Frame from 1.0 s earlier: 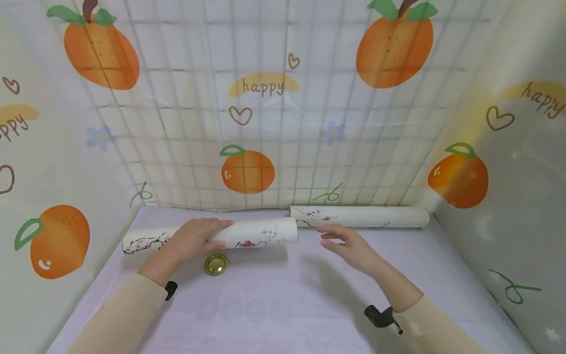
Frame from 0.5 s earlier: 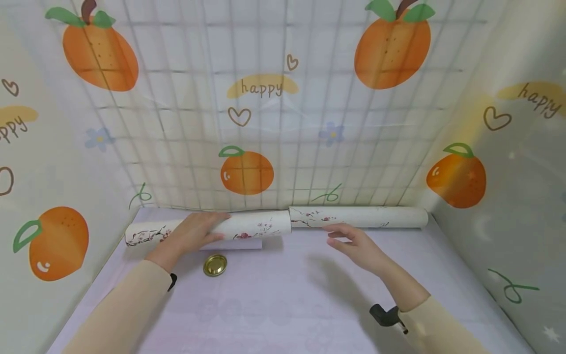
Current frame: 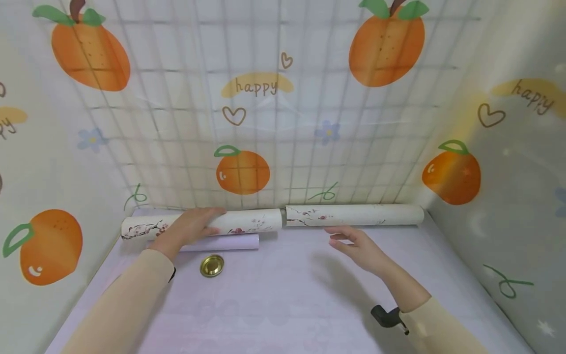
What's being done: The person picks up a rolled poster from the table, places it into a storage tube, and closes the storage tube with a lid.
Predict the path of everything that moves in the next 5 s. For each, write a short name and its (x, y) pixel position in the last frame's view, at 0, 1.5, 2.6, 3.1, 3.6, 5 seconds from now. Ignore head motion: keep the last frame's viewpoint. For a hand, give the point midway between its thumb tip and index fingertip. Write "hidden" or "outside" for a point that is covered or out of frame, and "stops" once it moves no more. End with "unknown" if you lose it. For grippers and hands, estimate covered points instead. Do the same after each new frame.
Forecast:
left hand: (243, 219) (244, 218) (250, 225) (241, 233) (234, 236) (232, 242)
right hand: (342, 234) (350, 235) (357, 206) (358, 205) (352, 207) (342, 214)

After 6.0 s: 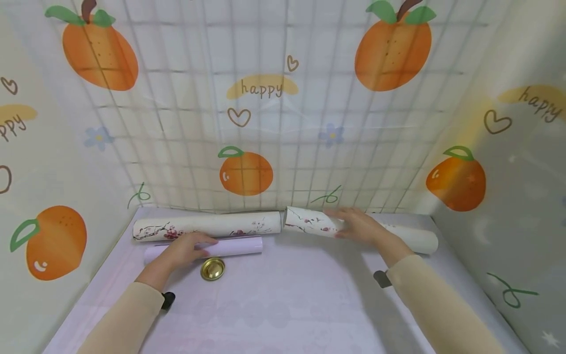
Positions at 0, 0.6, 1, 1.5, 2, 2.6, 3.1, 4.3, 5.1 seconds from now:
white tube with blossom print: (361, 230) (367, 235) (367, 239) (363, 242) (361, 245) (358, 247) (355, 248) (348, 251) (349, 252)
rolled lavender poster: (204, 249) (204, 246) (205, 242) (209, 238) (219, 240) (225, 243) (231, 244) (244, 245) (246, 245)
left hand: (234, 244) (234, 243) (233, 240) (236, 237) (245, 240) (250, 241) (256, 242) (271, 245) (263, 243)
right hand: (346, 221) (350, 227) (349, 232) (347, 235) (345, 238) (342, 240) (339, 241) (332, 245) (333, 245)

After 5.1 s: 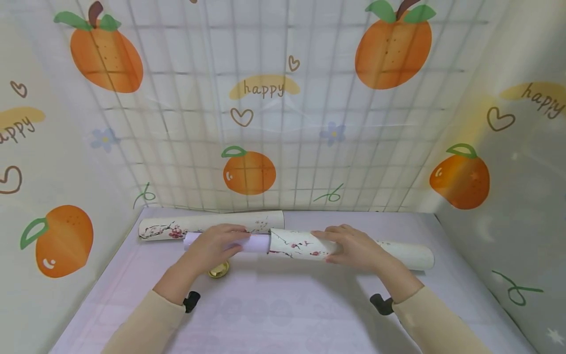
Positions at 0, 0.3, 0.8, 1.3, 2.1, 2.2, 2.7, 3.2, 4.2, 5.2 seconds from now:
left hand: (265, 241) (250, 238) (232, 233) (232, 236) (245, 239) (247, 239) (257, 238) (264, 240) (259, 237) (258, 242)

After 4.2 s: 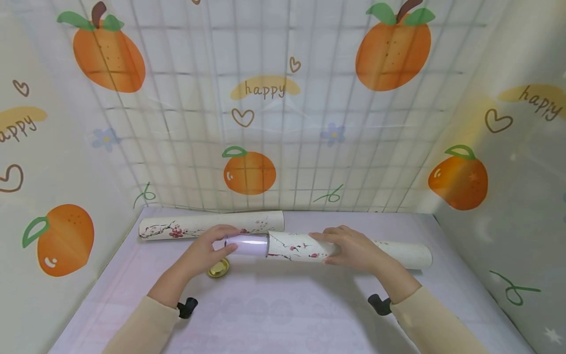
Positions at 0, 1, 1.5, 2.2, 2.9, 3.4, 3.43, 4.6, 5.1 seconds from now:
left hand: (260, 237) (258, 241) (266, 243) (273, 244) (272, 242) (275, 245) (275, 245) (282, 248) (273, 247)

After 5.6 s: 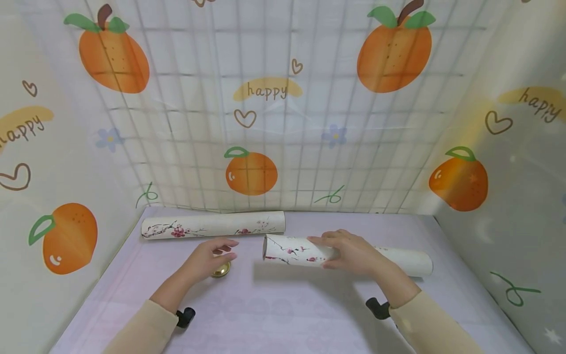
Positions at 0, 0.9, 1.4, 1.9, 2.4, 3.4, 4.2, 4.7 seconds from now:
round gold lid: (221, 269) (220, 266) (221, 263) (222, 263) (221, 263) (221, 254) (240, 247) (251, 246)
left hand: (258, 246) (247, 254) (250, 258) (249, 263) (249, 265) (250, 252) (266, 243) (272, 240)

